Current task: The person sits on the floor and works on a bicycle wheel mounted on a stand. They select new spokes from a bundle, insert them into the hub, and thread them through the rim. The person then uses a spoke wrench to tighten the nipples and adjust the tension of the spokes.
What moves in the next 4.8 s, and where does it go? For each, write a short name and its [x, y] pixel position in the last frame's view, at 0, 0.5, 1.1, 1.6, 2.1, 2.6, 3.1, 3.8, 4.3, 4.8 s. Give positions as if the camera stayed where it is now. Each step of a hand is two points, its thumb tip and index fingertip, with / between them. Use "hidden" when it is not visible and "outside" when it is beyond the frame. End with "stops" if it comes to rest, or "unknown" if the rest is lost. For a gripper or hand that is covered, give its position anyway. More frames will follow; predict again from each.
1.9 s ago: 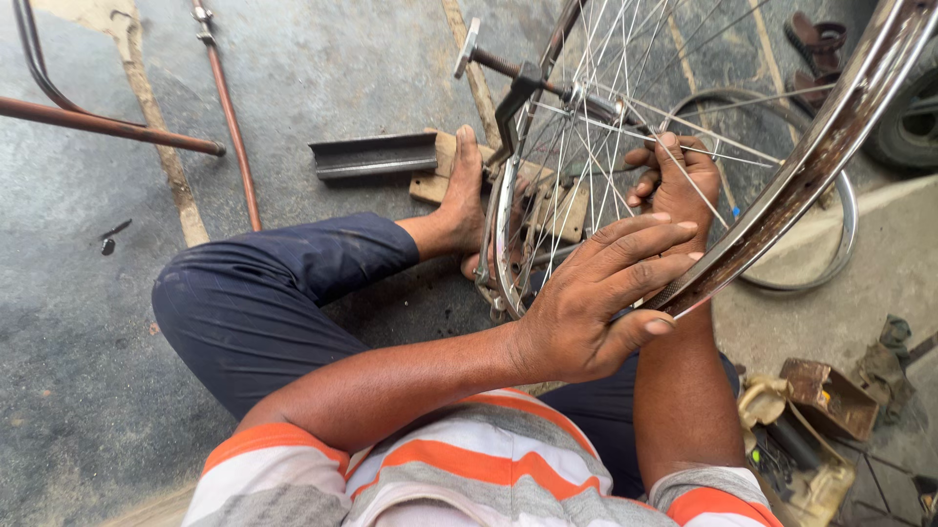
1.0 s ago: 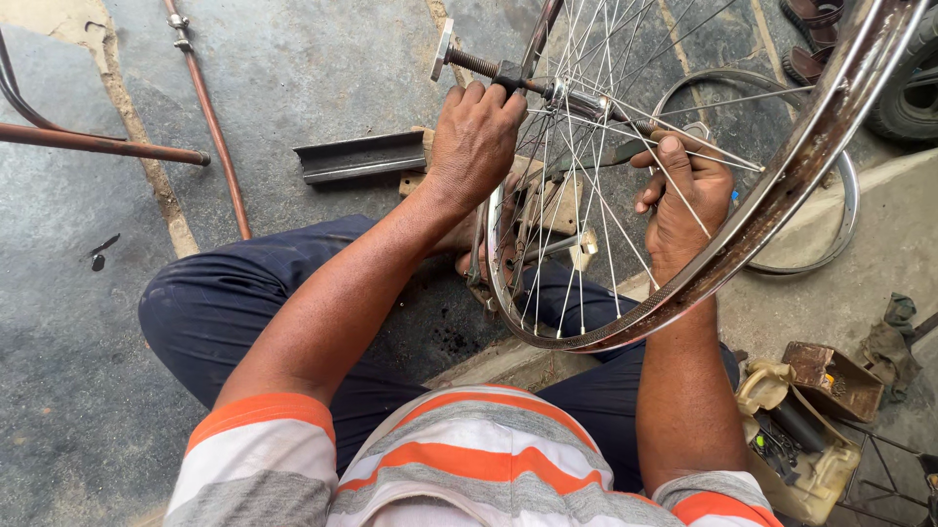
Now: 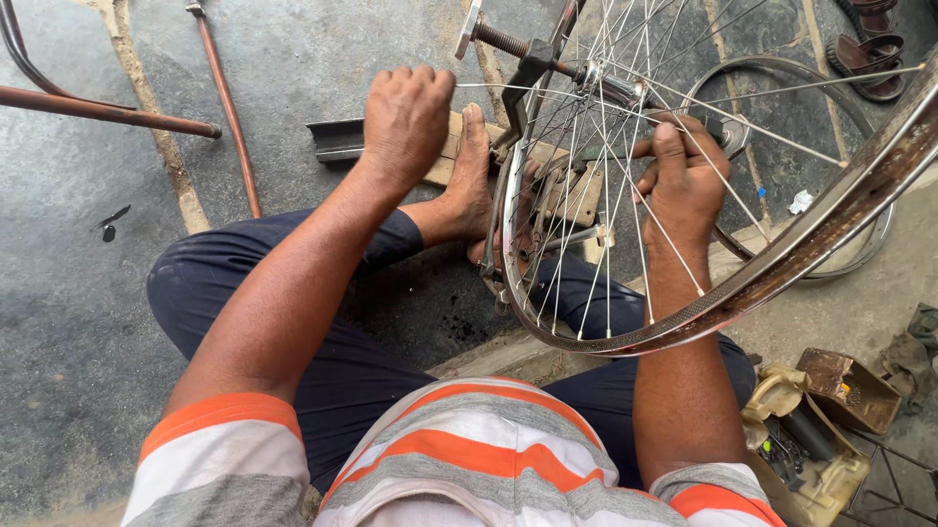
bicycle wheel with rusty rim: [645, 105] [647, 99] [591, 344] stops
old metal spoke: [542, 91] [332, 132] [623, 336] [771, 418] [805, 503] outside hidden hidden hidden hidden
left hand: [427, 95]/[428, 98] [315, 195]/[310, 193] [558, 432]/[539, 426] [634, 467]/[617, 456] [606, 489]/[594, 461] [494, 430]/[476, 416] [475, 422]/[462, 409] [491, 424]/[474, 412] [537, 418]/[523, 402] [670, 505]/[663, 485]
right hand: [664, 124]/[655, 119] [656, 193]/[651, 191] [831, 373]/[788, 331] [767, 429]/[747, 414] [796, 505]/[781, 488] outside outside [628, 500]/[662, 522] [656, 518]/[652, 521] outside

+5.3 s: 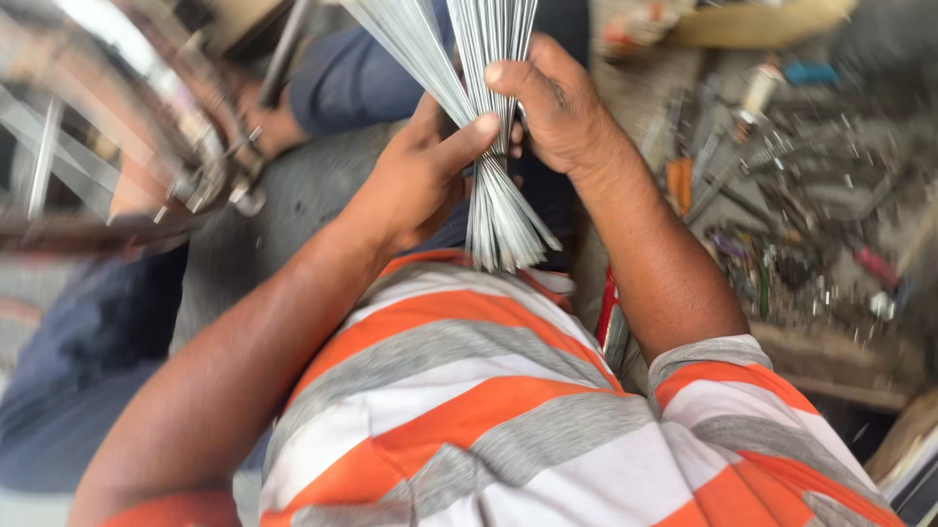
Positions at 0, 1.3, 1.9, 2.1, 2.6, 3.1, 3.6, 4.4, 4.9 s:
bundle of silver spokes: [484, 124] [269, 190] [262, 189] [260, 186] [249, 185] [264, 181] [264, 182] [259, 143] [290, 131]
small metal spoke wrench: hidden [502, 241] [503, 236] [496, 241] [498, 240] [501, 232] [508, 223] [502, 227] [519, 219]
left hand: [495, 123]/[492, 75] [382, 91]/[373, 54] [370, 102]/[364, 54] [368, 109]/[358, 48] [371, 117]/[368, 52] [368, 115]/[362, 47] [366, 115]/[356, 47] [363, 130]/[347, 25] [369, 137]/[345, 17]
right hand: [494, 69]/[471, 77] [448, 244]/[442, 215] [459, 224]/[454, 188] [452, 229]/[436, 206] [452, 234]/[438, 205] [463, 231]/[442, 196] [471, 220]/[461, 168] [467, 217]/[468, 160] [470, 211]/[471, 184]

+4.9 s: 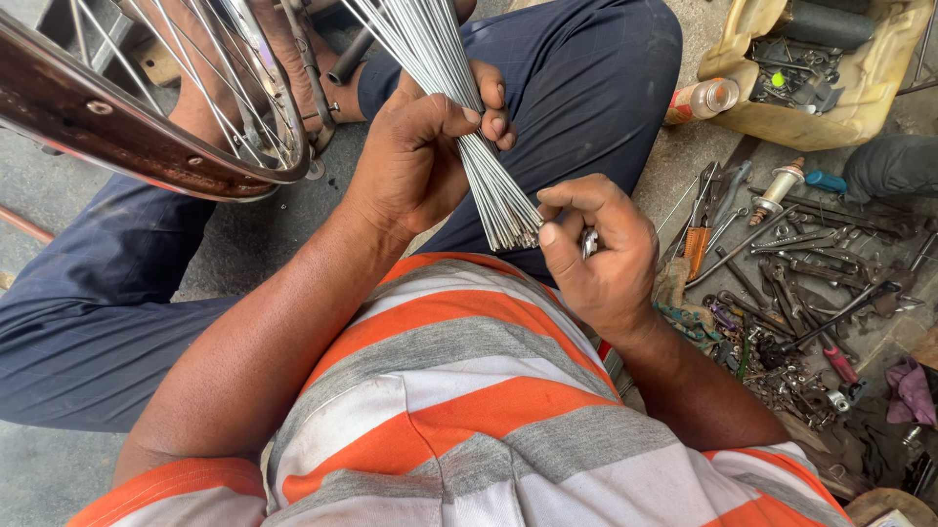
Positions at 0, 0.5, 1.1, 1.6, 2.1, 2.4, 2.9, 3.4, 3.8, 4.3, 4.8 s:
bundle of silver spokes: [462, 117] [460, 117] [452, 114] [458, 109] [520, 94] [519, 88] [520, 99] [458, 110] stops
shiny new spoke: hidden hidden [440, 114] [434, 108] [468, 134] [472, 138] [470, 139] [425, 114] [435, 119] stops
small metal spoke wrench: [589, 242] [589, 236] [631, 211] [641, 209] hidden hidden hidden [626, 231] hidden hidden hidden
left hand: [462, 129]/[466, 6] [465, 118]/[462, 42] [463, 132]/[476, 11] [500, 136]/[494, 20] [534, 168]/[534, 99] [537, 172]/[543, 68] [539, 171]/[549, 61] [494, 145]/[504, 49] [494, 145]/[503, 51] [497, 145]/[503, 59] [492, 148]/[494, 61]
right hand: [542, 223]/[548, 196] [540, 216]/[542, 207] [591, 172]/[595, 161] [607, 168]/[612, 157] [606, 202]/[601, 192] [642, 207]/[612, 222] [636, 205]/[612, 224] [596, 199]/[594, 192] [625, 192]/[602, 200] [611, 190]/[591, 210] [595, 182]/[584, 212]

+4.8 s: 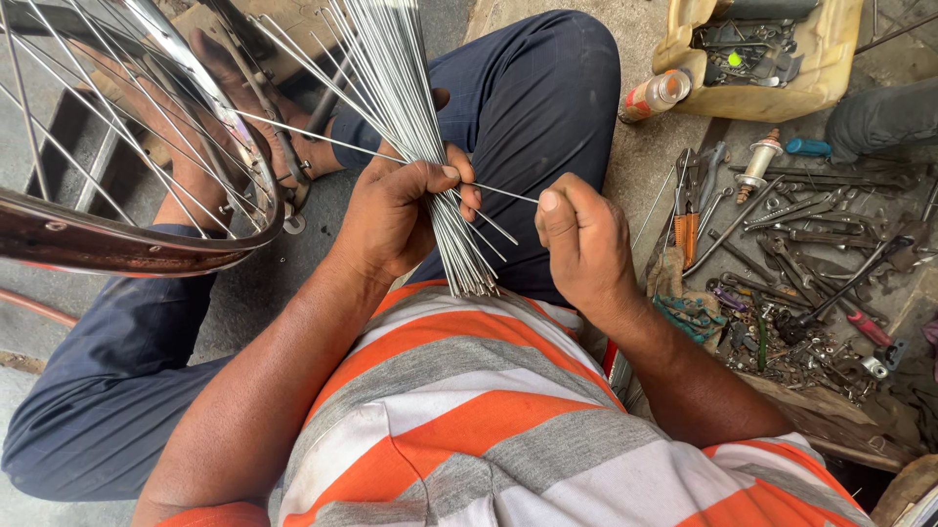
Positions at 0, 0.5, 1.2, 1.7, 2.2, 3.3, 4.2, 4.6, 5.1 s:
bundle of silver spokes: [418, 143] [420, 146] [476, 140] [486, 159] [457, 128] [665, 195] stops
shiny new spoke: [390, 158] [391, 161] [429, 134] [547, 129] [682, 122] hidden [428, 144] [413, 131] [483, 154]
left hand: [445, 174]/[438, 99] [447, 175]/[442, 107] [484, 213]/[486, 139] [483, 216]/[492, 115] [480, 185]/[464, 92] [405, 279]/[416, 260] [417, 241]/[422, 236] [424, 246]/[425, 244] [425, 251]/[428, 244]
right hand: [545, 189]/[544, 218] [541, 194]/[542, 215] [522, 163]/[528, 164] unknown

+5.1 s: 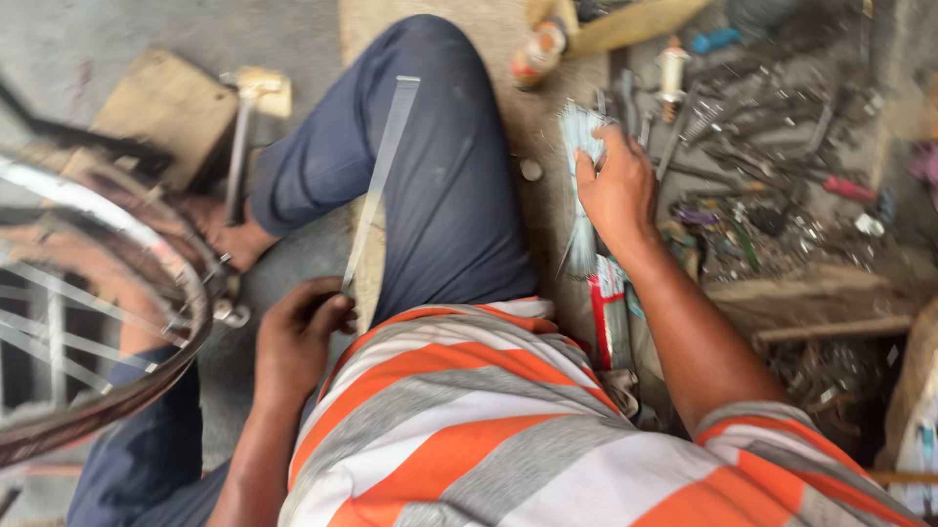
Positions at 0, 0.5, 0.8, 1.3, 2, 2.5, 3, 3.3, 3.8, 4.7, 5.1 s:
bicycle wheel with rusty rim: [81, 300] [81, 300] [81, 300] [81, 300] [81, 300] [81, 300] [81, 300] [81, 300] [81, 300] outside outside
shiny new spoke: [377, 183] [399, 205] [398, 240] [324, 287] [300, 317] [291, 297] [216, 342] [164, 374] [63, 434] outside outside
left hand: [343, 298]/[346, 289] [327, 296]/[334, 281] [294, 294]/[292, 289] [314, 303]/[314, 290] [260, 361]/[272, 358] [257, 361]/[278, 365] [225, 378]/[240, 374] [186, 479]/[175, 470] [95, 501]/[54, 486] outside outside
right hand: [577, 155]/[594, 137] [544, 174]/[553, 178] [429, 168]/[414, 152] [336, 289]/[318, 282] [323, 314]/[309, 301] [295, 316]/[285, 308] [262, 344]/[251, 333] [128, 448]/[114, 434] [122, 396]/[152, 411] [67, 337]/[66, 292] outside/[28, 304]

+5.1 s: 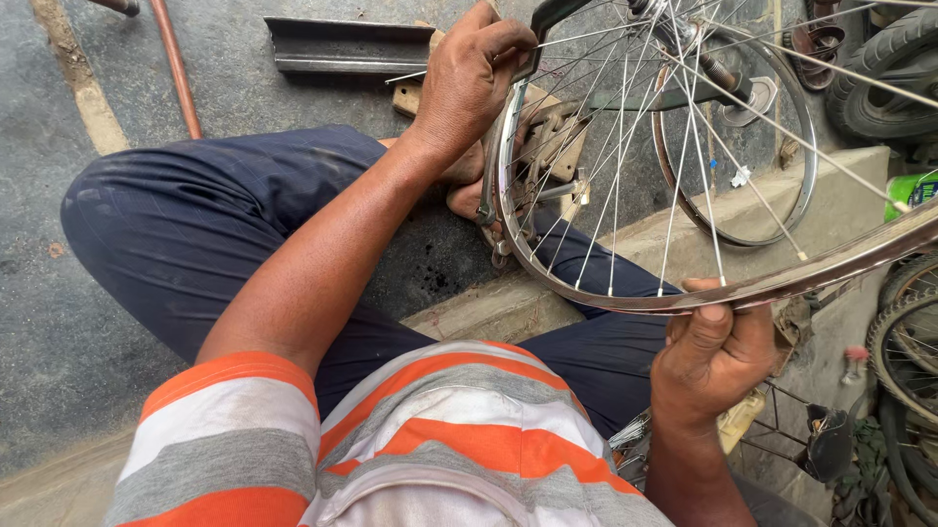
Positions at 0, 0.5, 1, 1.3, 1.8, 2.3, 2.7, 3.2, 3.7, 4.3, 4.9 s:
bicycle wheel with rusty rim: [689, 73] [702, 73] [708, 65] [719, 62] [702, 57] [702, 57] [702, 57] [689, 66] [669, 75] [707, 96] [714, 111]
shiny new spoke: [528, 48] [517, 23] [518, 23] [537, 30] [608, 32] [641, 25] [768, 50] [775, 42] [825, 52] hidden hidden
left hand: [524, 49]/[531, 48] [521, 21]/[534, 19] [554, 27]/[561, 25] [562, 23]/[569, 19] [619, 19]/[629, 15] [608, 13]/outside [698, 276]/[710, 216] [668, 358]/[664, 293] [580, 213]/[570, 206] [766, 116]/[810, 101] [891, 100]/[937, 67]
right hand: [712, 302]/[691, 290] [681, 303]/[665, 291] [737, 309]/[714, 286] [782, 300]/[742, 282] [759, 146]/[739, 142] [756, 11]/[742, 25] [885, 50]/[872, 56] [918, 17]/[904, 23] [932, 76]/[927, 71] outside/[853, 257] [654, 314]/[638, 306]

